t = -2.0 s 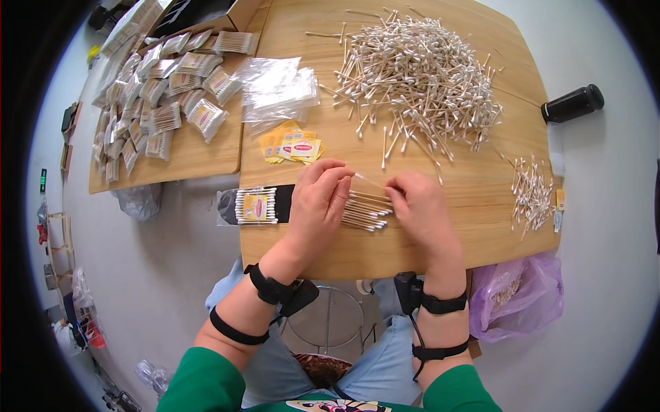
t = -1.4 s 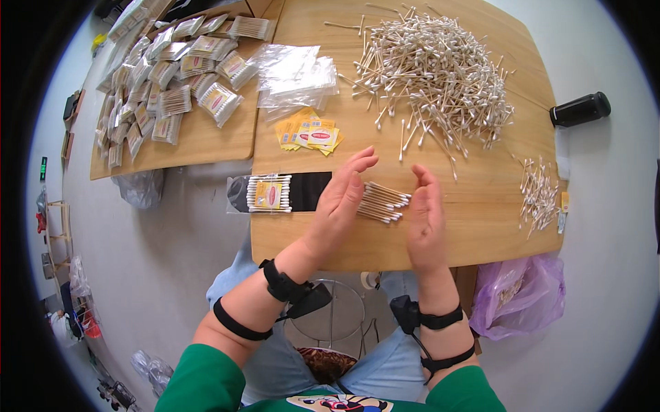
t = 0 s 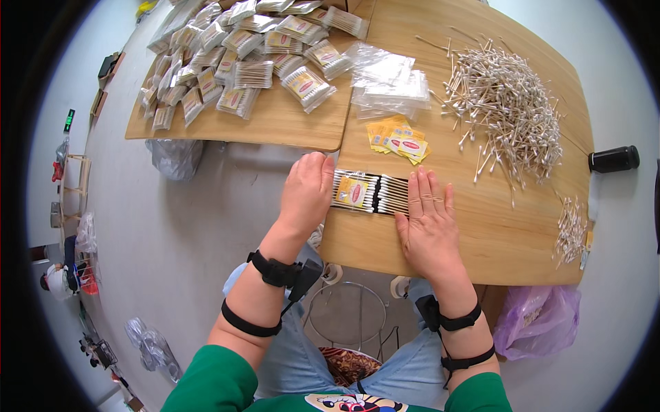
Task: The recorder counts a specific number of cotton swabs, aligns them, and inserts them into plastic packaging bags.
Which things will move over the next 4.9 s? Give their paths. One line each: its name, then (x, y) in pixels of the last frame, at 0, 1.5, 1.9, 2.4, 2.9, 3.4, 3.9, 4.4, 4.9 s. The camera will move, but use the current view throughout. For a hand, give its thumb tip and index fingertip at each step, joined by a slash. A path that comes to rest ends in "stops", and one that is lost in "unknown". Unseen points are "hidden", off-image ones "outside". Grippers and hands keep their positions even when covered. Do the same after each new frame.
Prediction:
clear swab bag with yellow label: (346, 191) (345, 190) (346, 190) (332, 188) stops
left hand: (331, 161)/(324, 166) (319, 151)/(321, 165) (324, 154)/(322, 175) (313, 152)/(306, 171) (414, 169)/(420, 155) (449, 205)/(460, 196) (434, 209)/(433, 198) (441, 220)/(439, 215) (433, 201)/(430, 196)

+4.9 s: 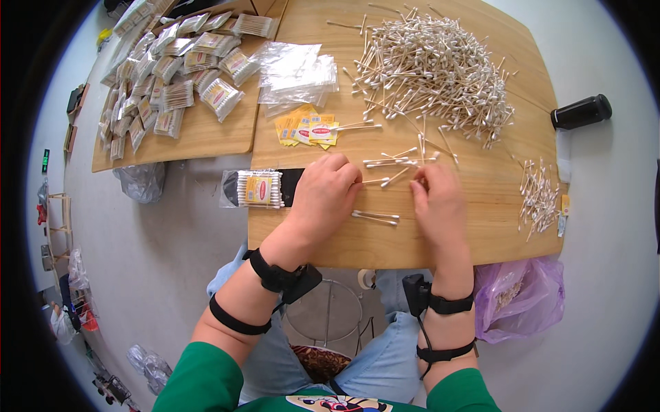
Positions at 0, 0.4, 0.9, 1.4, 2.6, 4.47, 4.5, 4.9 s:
left hand: (359, 185)/(353, 180) (369, 201)/(368, 194) (366, 181)/(363, 175) (359, 200)/(355, 195) (367, 168)/(378, 147) (383, 177)/(375, 175) (382, 177)/(375, 174) (374, 175)/(372, 173)
right hand: (412, 185)/(417, 176) (421, 187)/(420, 182) (424, 204)/(430, 202) (444, 182)/(447, 182) (399, 191)/(396, 180) (439, 175)/(456, 180) (436, 175)/(453, 179) (448, 183)/(454, 185)

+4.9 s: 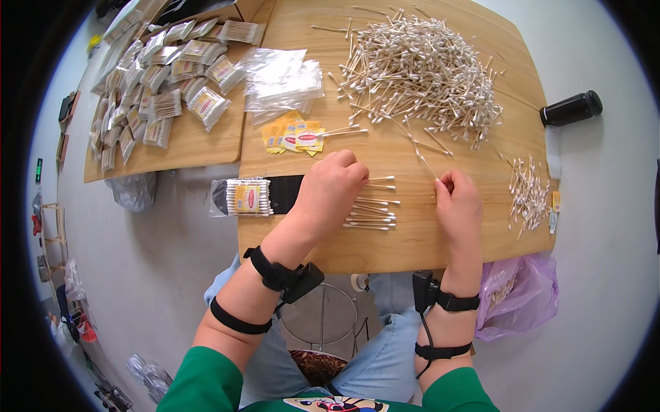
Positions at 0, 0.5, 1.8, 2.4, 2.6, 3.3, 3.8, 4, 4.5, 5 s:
bunch of wooden cotton swabs: (371, 211) (371, 211) (371, 211) (371, 211) (371, 211) (366, 207) stops
left hand: (362, 180)/(359, 178) (372, 181)/(382, 166) (359, 193)/(352, 182) (367, 193)/(369, 178) (361, 192)/(359, 181) (343, 172)/(351, 153) (341, 174)/(352, 151) (331, 169)/(345, 152) (331, 174)/(350, 154) (363, 200)/(361, 162)
right hand: (437, 185)/(442, 187) (437, 173)/(442, 174) (409, 183)/(405, 181) (393, 178)/(390, 170) (399, 178)/(403, 175) (399, 184)/(394, 173) (404, 182)/(380, 163) (424, 182)/(393, 162) (408, 185)/(383, 162) (397, 204)/(392, 218)

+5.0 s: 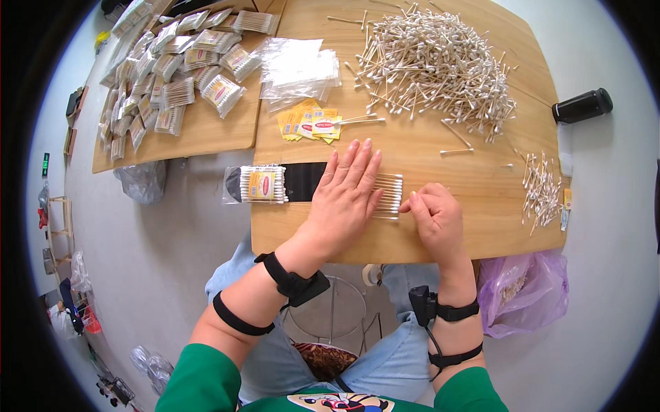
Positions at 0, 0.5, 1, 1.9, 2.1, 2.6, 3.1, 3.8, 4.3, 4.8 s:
bunch of wooden cotton swabs: (379, 196) (381, 197) (381, 197) (382, 197) (380, 198) (381, 199) (380, 199) (368, 188) (327, 182) (300, 182)
clear swab bag with yellow label: (258, 184) (258, 184) (258, 184) (258, 184) (258, 184) (258, 184) (258, 184) (258, 184) (271, 187) (272, 184)
right hand: (413, 195)/(408, 209) (409, 205)/(408, 216) (410, 200)/(405, 210) (413, 190)/(408, 198) (413, 185)/(406, 194) (411, 183)/(405, 188) (382, 220)/(398, 177) (372, 206)/(384, 165) (334, 201)/(339, 158) (303, 201)/(307, 157)

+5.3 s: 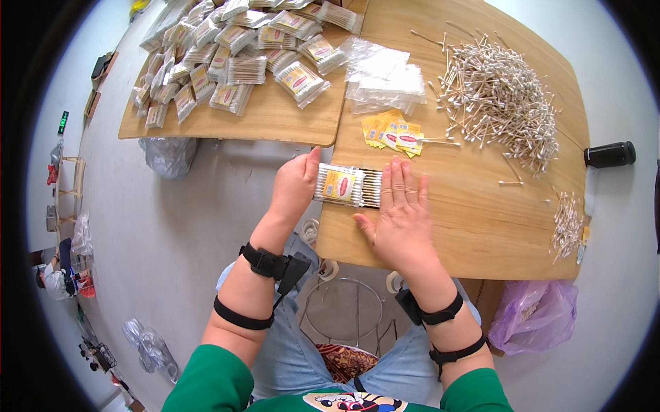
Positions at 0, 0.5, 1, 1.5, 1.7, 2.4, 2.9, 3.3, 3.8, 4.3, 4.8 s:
clear swab bag with yellow label: (336, 184) (322, 184) (336, 185) stops
left hand: (318, 149)/(313, 171) (298, 144)/(292, 160) (416, 170)/(423, 138) (439, 188)/(446, 155) (431, 196)/(439, 157) (447, 199)/(450, 165) (450, 201)/(454, 167) (449, 201)/(455, 168) (450, 203)/(457, 172) unknown
right hand: (357, 214)/(390, 166) (400, 182)/(432, 139) (472, 179)/(496, 155) (528, 197)/(538, 184) (528, 200)/(539, 186) (517, 178)/(528, 165) (518, 172)/(529, 163) (518, 211)/(531, 202) (526, 184)/(531, 184) (498, 190)/(505, 190) (501, 211)/(511, 206)

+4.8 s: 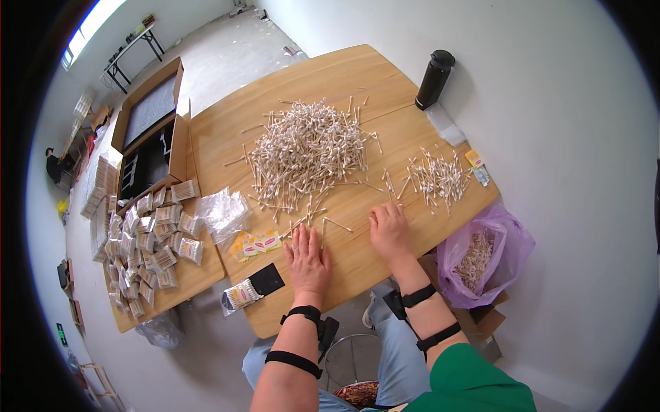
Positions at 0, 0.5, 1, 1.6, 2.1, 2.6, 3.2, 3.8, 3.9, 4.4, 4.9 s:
right hand: (369, 222)/(373, 212) (360, 215)/(367, 204) (403, 192)/(412, 193) (352, 219)/(356, 197) (406, 196)/(418, 172) (377, 151)/(368, 130) (367, 223)/(361, 199) (348, 224)/(343, 219) (344, 226)/(343, 223) (337, 233)/(338, 228) (339, 233)/(341, 230)

